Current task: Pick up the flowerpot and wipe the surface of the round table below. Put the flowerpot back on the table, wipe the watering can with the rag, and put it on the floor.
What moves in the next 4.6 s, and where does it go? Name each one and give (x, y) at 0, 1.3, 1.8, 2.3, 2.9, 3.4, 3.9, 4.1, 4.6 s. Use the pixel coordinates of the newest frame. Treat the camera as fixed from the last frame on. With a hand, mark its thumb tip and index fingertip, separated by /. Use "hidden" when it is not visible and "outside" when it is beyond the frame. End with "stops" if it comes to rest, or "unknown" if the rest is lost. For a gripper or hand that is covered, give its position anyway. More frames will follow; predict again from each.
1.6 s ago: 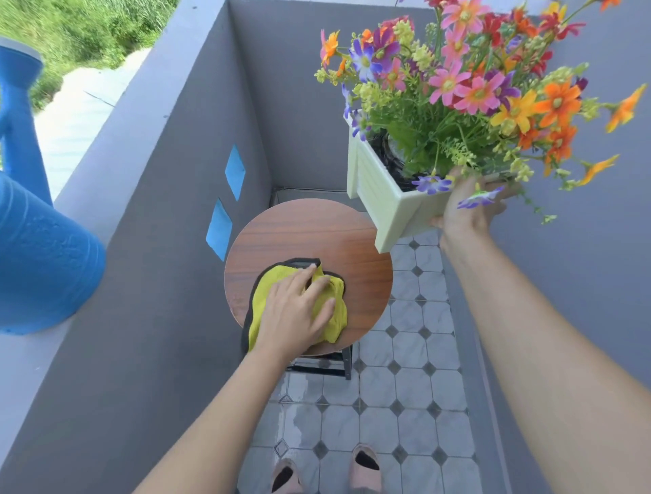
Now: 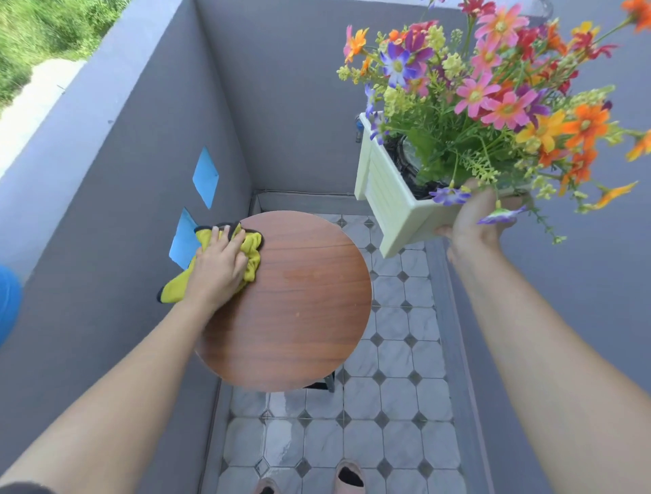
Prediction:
white flowerpot with colorful flowers: (448, 153) (380, 168) (251, 247) (262, 290) (283, 264) (263, 261) stops
yellow and black rag: (216, 263) (280, 382) (151, 287) (178, 316) (199, 306) (71, 429) hidden hidden outside
left hand: (233, 253)/(235, 230) (264, 326)/(283, 355) (169, 238)/(167, 246) (188, 273)/(191, 277) (205, 273)/(208, 270) (33, 426)/(94, 361) unknown
right hand: (465, 193)/(478, 195) (407, 186)/(414, 206) (319, 243)/(313, 264) unknown

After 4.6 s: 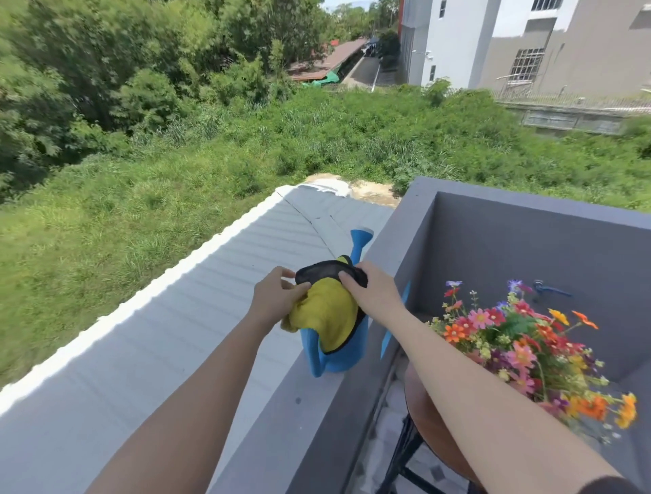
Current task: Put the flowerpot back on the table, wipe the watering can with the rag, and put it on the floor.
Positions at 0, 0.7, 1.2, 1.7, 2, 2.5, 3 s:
yellow and black rag: (328, 304) (346, 311) (437, 244) outside outside outside outside
blue watering can: (339, 344) (352, 336) (456, 269) outside outside outside outside
left hand: (310, 284)/(296, 278) (338, 284)/(329, 283) (444, 200)/(417, 203) outside outside outside outside
right hand: (341, 272)/(347, 272) (369, 298)/(372, 277) (480, 223)/(489, 194) outside outside outside outside

